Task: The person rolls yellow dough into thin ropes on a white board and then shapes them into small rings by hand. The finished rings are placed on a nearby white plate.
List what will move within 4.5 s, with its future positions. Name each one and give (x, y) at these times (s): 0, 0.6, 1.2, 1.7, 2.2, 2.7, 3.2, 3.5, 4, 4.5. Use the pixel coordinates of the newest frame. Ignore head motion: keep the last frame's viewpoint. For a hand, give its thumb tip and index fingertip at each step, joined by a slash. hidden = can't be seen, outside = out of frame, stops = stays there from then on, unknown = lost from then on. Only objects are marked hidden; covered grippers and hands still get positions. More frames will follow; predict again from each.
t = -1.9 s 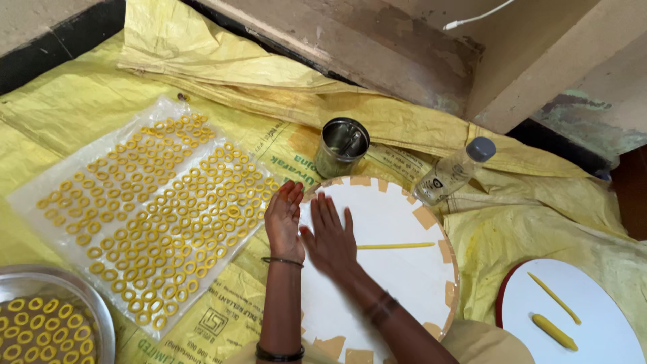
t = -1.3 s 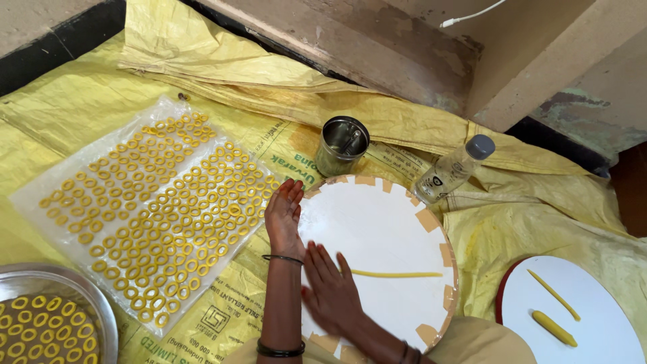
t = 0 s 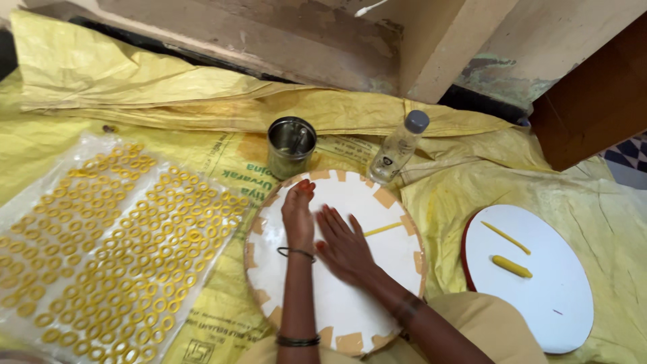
long thin yellow dough rope: (344, 240) (344, 251) (336, 228) (346, 265) (333, 230) (345, 262) (339, 225) (341, 246) (341, 246) (344, 252)
left hand: (300, 185)/(308, 180) (294, 195)/(283, 192) (303, 209)/(283, 201) (305, 211)/(282, 201) (304, 214)/(280, 203) (306, 213)/(283, 200) (302, 216)/(280, 203) (307, 214)/(284, 201) stops
right hand: (318, 243)/(321, 214) (335, 250)/(340, 219) (317, 205)/(322, 178) (348, 283)/(350, 245) (322, 199)/(326, 175) (365, 262)/(365, 229) (335, 191)/(336, 166) (356, 230)/(356, 201) (335, 220)/(342, 192) (341, 235)/(343, 206)

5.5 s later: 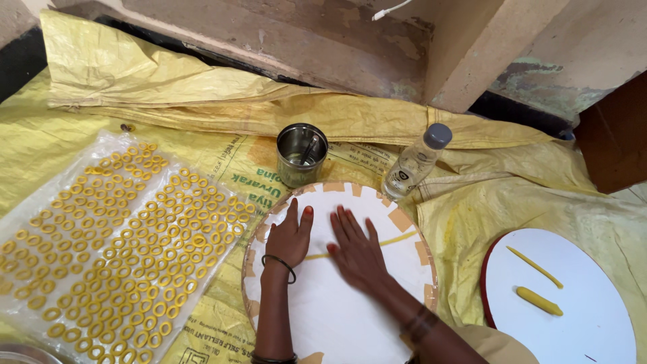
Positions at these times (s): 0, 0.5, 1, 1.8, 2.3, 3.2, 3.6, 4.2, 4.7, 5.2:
long thin yellow dough rope: (350, 250) (353, 252) (351, 240) (350, 245) (354, 259) (353, 252) (360, 276) (352, 258) (349, 264) (348, 247)
left hand: (311, 209)/(292, 199) (300, 202)/(290, 192) (298, 200)/(290, 188) (275, 201)/(261, 201) (269, 198)/(262, 201) (265, 198)/(265, 199) (264, 197)/(266, 198) (253, 198)/(257, 198) (252, 200)/(258, 200) (257, 197)/(260, 195)
right hand: (328, 244)/(335, 213) (336, 244)/(343, 216) (308, 215)/(318, 187) (307, 224)/(320, 194) (307, 262)/(310, 228) (286, 248)/(289, 214) (292, 289)/(290, 252) (273, 263)/(273, 231) (272, 264)/(277, 231) (289, 233)/(296, 202)

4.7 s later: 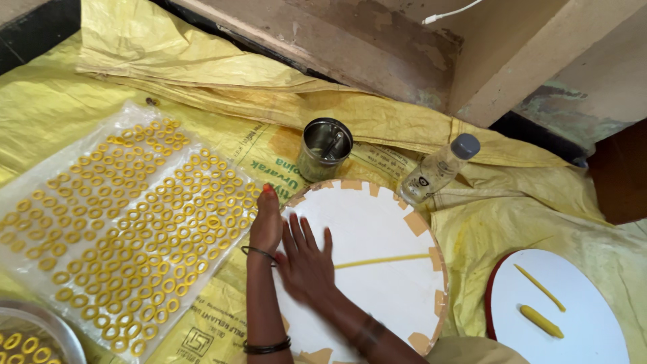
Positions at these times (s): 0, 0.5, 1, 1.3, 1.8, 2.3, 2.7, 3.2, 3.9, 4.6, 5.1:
long thin yellow dough rope: (356, 264) (357, 247) (359, 267) (353, 239) (360, 273) (352, 246) (350, 262) (354, 274) (356, 279) (349, 253) (349, 270)
left hand: (267, 189)/(270, 190) (273, 186)/(273, 185) (285, 188)/(270, 188) (283, 190)/(267, 189) (307, 198)/(284, 182) (320, 209)/(294, 192) (319, 209)/(292, 193) (317, 211)/(290, 193) stops
right hand: (279, 255)/(287, 222) (300, 226)/(309, 196) (305, 268)/(308, 234) (308, 203)/(315, 175) (334, 278)/(341, 243) (321, 219)/(332, 191) (341, 237)/(350, 207) (347, 258)/(351, 226) (357, 272)/(358, 240) (364, 217)/(366, 190) (370, 243)/(371, 214)

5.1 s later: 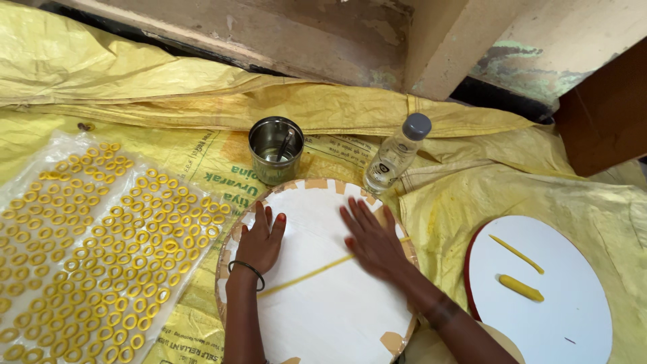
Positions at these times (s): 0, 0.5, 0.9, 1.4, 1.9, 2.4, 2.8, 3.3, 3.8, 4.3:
long thin yellow dough rope: (328, 267) (327, 240) (328, 248) (336, 242) (332, 243) (328, 246) (318, 240) (327, 258) (324, 232) (334, 259)
left hand: (282, 216)/(256, 201) (258, 199)/(242, 191) (227, 194)/(233, 183) (224, 194)/(234, 182) (218, 196)/(228, 183) (220, 197)/(229, 185) (219, 197)/(226, 184) (219, 196)/(226, 182) (219, 197)/(226, 185) (231, 196)/(237, 187)
right hand: (345, 237)/(343, 206) (320, 190)/(320, 163) (272, 245)/(272, 210) (276, 234)/(278, 201) (260, 265)/(256, 229) (259, 269)/(255, 231) (250, 255)/(243, 221) (262, 299)/(252, 266) (283, 237)/(284, 203) (308, 291)/(309, 251)

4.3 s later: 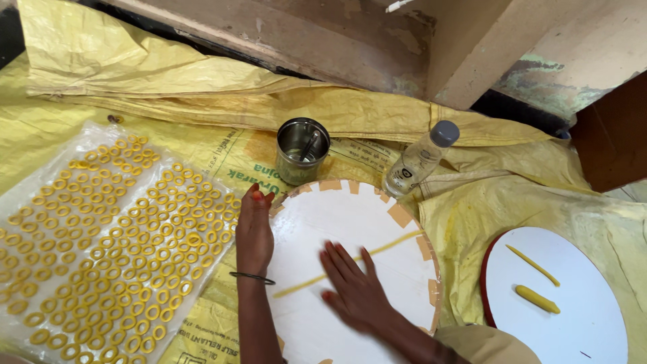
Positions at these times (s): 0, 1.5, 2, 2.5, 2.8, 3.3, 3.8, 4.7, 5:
long thin yellow dough rope: (350, 262) (326, 254) (323, 252) (317, 257) (320, 238) (324, 252) (322, 235) (321, 235) (323, 264)
left hand: (254, 194)/(257, 185) (298, 277)/(295, 258) (283, 268)/(279, 265) (308, 289)/(287, 220) (315, 291)/(288, 217) (314, 288)/(292, 213) stops
right hand: (323, 292)/(324, 252) (399, 235)/(397, 212) (388, 238)/(387, 233) (350, 232)/(354, 204) (345, 202)/(350, 175) (352, 267)/(352, 233) (348, 216)/(349, 187) (345, 216)/(344, 185) (359, 277)/(354, 241)

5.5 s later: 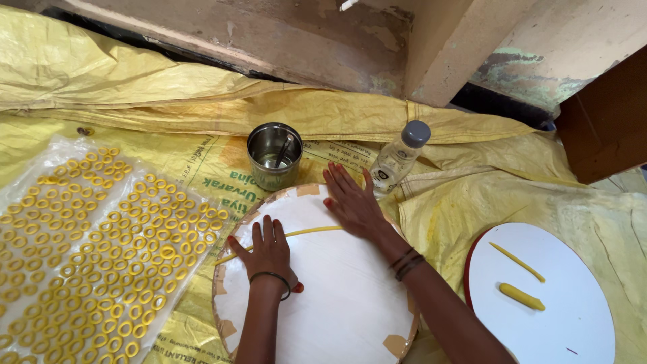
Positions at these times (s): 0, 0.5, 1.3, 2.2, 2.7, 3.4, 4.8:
long thin yellow dough rope: (302, 232) (308, 266) (307, 259) (308, 254) (310, 265) (312, 280) (305, 243)
right hand: (326, 200)/(327, 171) (340, 273)/(337, 238) (341, 268)/(332, 231) (311, 248)/(314, 214) (336, 232)/(339, 203) (344, 273)/(339, 240) (333, 202)/(334, 174)

